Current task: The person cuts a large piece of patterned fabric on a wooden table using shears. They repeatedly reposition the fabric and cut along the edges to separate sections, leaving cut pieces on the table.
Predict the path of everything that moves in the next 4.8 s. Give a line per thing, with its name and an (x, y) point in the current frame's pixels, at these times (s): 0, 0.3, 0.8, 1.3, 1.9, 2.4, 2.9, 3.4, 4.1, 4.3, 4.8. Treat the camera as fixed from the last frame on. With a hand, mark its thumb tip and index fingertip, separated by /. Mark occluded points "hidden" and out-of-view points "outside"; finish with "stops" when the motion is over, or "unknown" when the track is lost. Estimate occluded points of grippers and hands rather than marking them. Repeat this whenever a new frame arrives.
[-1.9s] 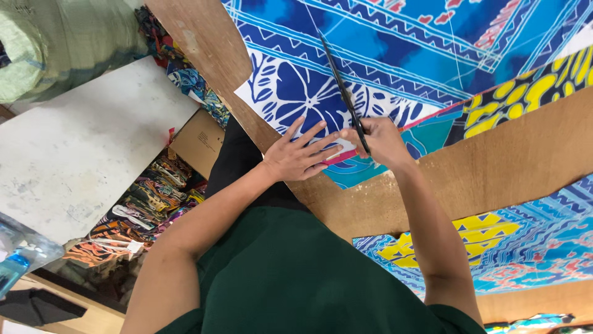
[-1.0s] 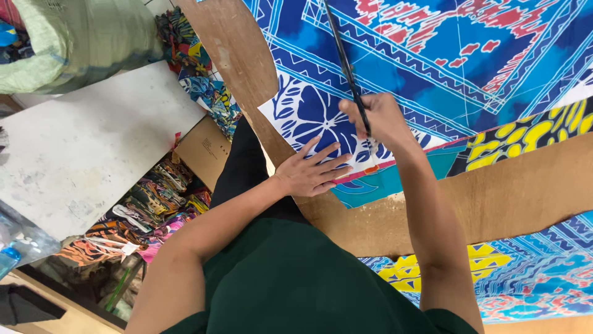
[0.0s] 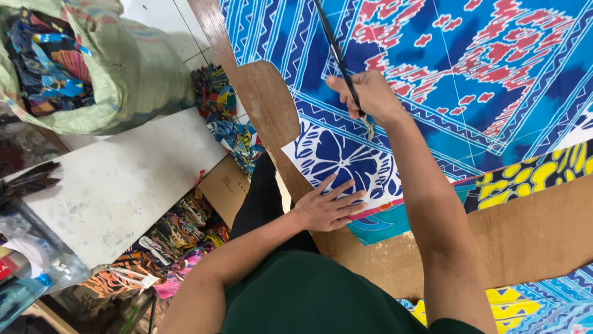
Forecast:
black tailor shears: (337, 54) (330, 36) (315, 6) outside (357, 39) (363, 237) (284, 234) (276, 213) (280, 230) (264, 231) (274, 205)
blue fabric panel with neckline notch: hidden hidden hidden hidden hidden (290, 89) (268, 67) (278, 75) (277, 72) (275, 68) (272, 65)
left hand: (351, 220)/(366, 202) (350, 221)/(364, 202) (348, 220)/(361, 202) (346, 218)/(359, 201) (333, 210)/(345, 199) (260, 13)/outside (305, 157)/(332, 155) (313, 176)/(338, 172) (309, 176)/(327, 175) (298, 180)/(302, 178) (315, 165)/(338, 160)
right hand: (330, 79)/(345, 98) (321, 56)/(337, 80) (304, 22)/(322, 48) outside/(312, 22) (341, 82)/(350, 99) (338, 229)/(328, 241) (262, 228)/(251, 229) (252, 220)/(245, 227) (259, 230)/(250, 230) (246, 233)/(240, 238) (256, 211)/(247, 221)

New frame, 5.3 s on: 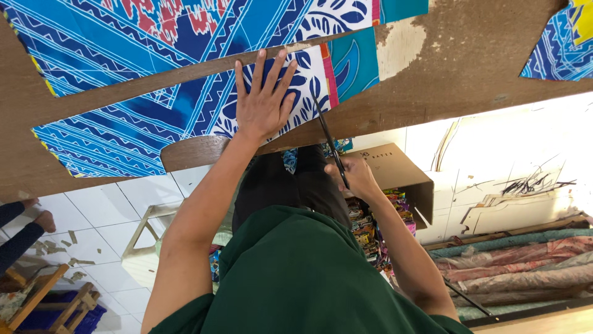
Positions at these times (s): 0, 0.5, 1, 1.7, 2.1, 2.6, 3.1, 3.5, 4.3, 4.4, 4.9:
black tailor shears: (331, 144) (320, 121) (337, 113) (419, 141) (377, 132) (211, 172) (116, 216) (87, 201) (88, 191) (96, 200) (78, 182)
blue fabric panel with neckline notch: (196, 109) (196, 109) (196, 109) (196, 109) (196, 109) (200, 106) (177, 115) (173, 120) (178, 116) (178, 113) (187, 112)
teal fabric scrap with pink stripe: hidden (347, 66) (367, 70) (377, 202) (339, 135) (339, 135) hidden hidden hidden hidden hidden
left hand: (293, 92)/(294, 62) (290, 91)/(290, 59) (290, 92)/(289, 59) (365, 212)/(364, 203) (161, 168)/(159, 166) (82, 155)/(64, 152) (66, 167)/(72, 176) (62, 170)/(68, 177) (57, 170)/(65, 175) (56, 169)/(64, 174) (62, 170)/(69, 174)
right hand: (325, 165)/(339, 179) (313, 143)/(328, 160) (324, 145)/(337, 160) (392, 177)/(391, 177) (357, 167)/(361, 169) (203, 207)/(208, 205) (113, 245)/(128, 246) (75, 225)/(98, 226) (84, 215)/(98, 222) (92, 226)/(104, 233) (71, 205)/(89, 214)

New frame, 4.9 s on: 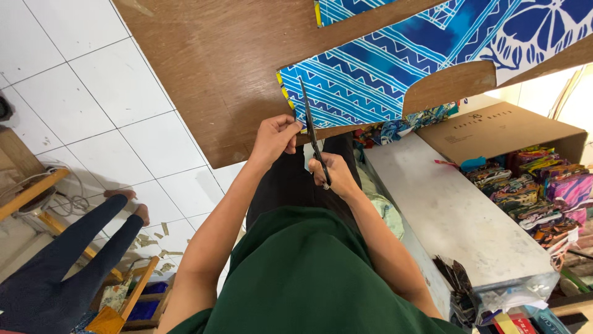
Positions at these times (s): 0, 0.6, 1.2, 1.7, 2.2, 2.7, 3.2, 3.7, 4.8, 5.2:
black tailor shears: (312, 135) (307, 125) (441, 127) outside outside stops
blue fabric panel with neckline notch: (440, 41) (446, 37) (446, 37) (444, 37) (427, 45) (445, 39) (379, 65) (367, 73) outside outside
left hand: (299, 123)/(301, 129) (291, 129)/(293, 135) (285, 180)/(282, 175) (334, 95)/(296, 95) (309, 96)/(298, 102) (324, 104)/(309, 99) (314, 83)/(333, 77) (331, 107)/(326, 107) outside outside
right hand: (310, 161)/(314, 172) (304, 159)/(315, 167) (419, 157)/(434, 160) outside outside outside (425, 87)/(423, 50) (465, 32)/(476, 17) outside outside

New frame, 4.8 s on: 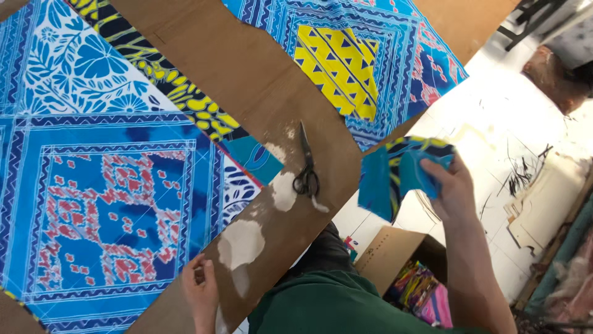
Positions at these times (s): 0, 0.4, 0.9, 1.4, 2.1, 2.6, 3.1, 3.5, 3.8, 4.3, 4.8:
black tailor shears: (309, 165) (309, 165) (309, 165) (303, 163) (305, 144) (267, 126) (157, 276) outside outside outside outside
large blue patterned fabric: (107, 172) (107, 172) (107, 172) (111, 202) (131, 205) (122, 203) (115, 194) (88, 215) (92, 215) (95, 222) (93, 216)
blue fabric panel with neckline notch: (406, 172) outside hidden hidden hidden hidden hidden hidden hidden hidden hidden
left hand: (208, 263)/(202, 256) (277, 227)/(272, 223) (256, 267)/(251, 267) (152, 250)/(135, 240) (147, 238)/(128, 224) outside outside outside outside stops
right hand: (422, 163)/(426, 146) outside (394, 73)/(396, 64) (292, 194)/(298, 178) (294, 163)/(302, 161) (255, 146)/(267, 151) (156, 308)/(161, 311) outside outside outside outside

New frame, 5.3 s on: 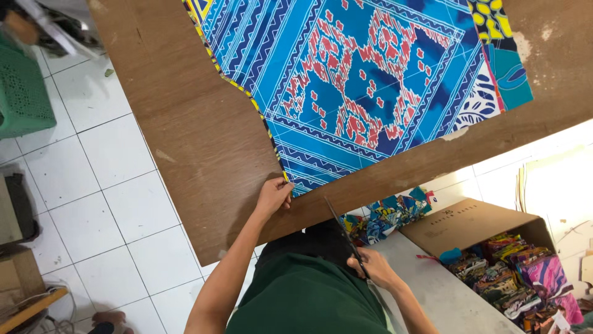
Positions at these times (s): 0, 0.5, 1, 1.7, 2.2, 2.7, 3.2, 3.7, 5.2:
black tailor shears: (348, 238) (465, 145) (556, 43) (557, 46) (559, 47) stops
large blue patterned fabric: (352, 74) (316, 69) (300, 73) (294, 93) (291, 98) (290, 103) (291, 103) (295, 101) (326, 91)
left hand: (291, 184)/(292, 190) (309, 159)/(301, 159) (463, 30)/(461, 20) outside outside outside outside outside outside
right hand: (348, 258)/(355, 264) (453, 164)/(452, 170) (540, 63)/(560, 75) (543, 63)/(564, 71) stops

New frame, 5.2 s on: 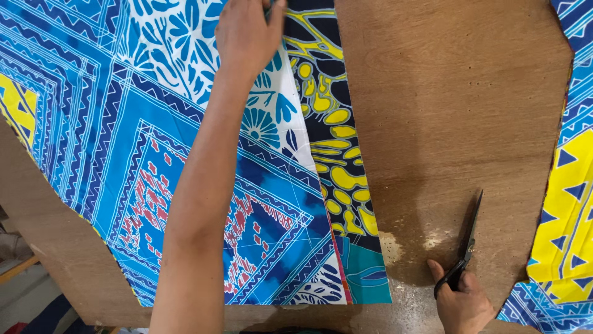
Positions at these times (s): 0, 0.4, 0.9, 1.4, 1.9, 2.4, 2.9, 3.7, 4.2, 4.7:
black tailor shears: (468, 252) (467, 253) (469, 251) (471, 251) (418, 302) outside (348, 331) (344, 327) (334, 314) (320, 281)
large blue patterned fabric: (232, 172) (232, 172) (233, 174) (226, 197) (226, 197) (226, 197) (217, 210) (220, 219) stops
left hand: (275, 4)/(265, 10) (269, 1)/(267, 7) (269, 3)/outside unknown
right hand: (433, 263)/(452, 289) (432, 264)/(453, 293) (432, 264)/(453, 290) (436, 263)/(458, 282) (398, 314)/(408, 323) outside outside outside (324, 332)/outside (312, 308)/(319, 311)

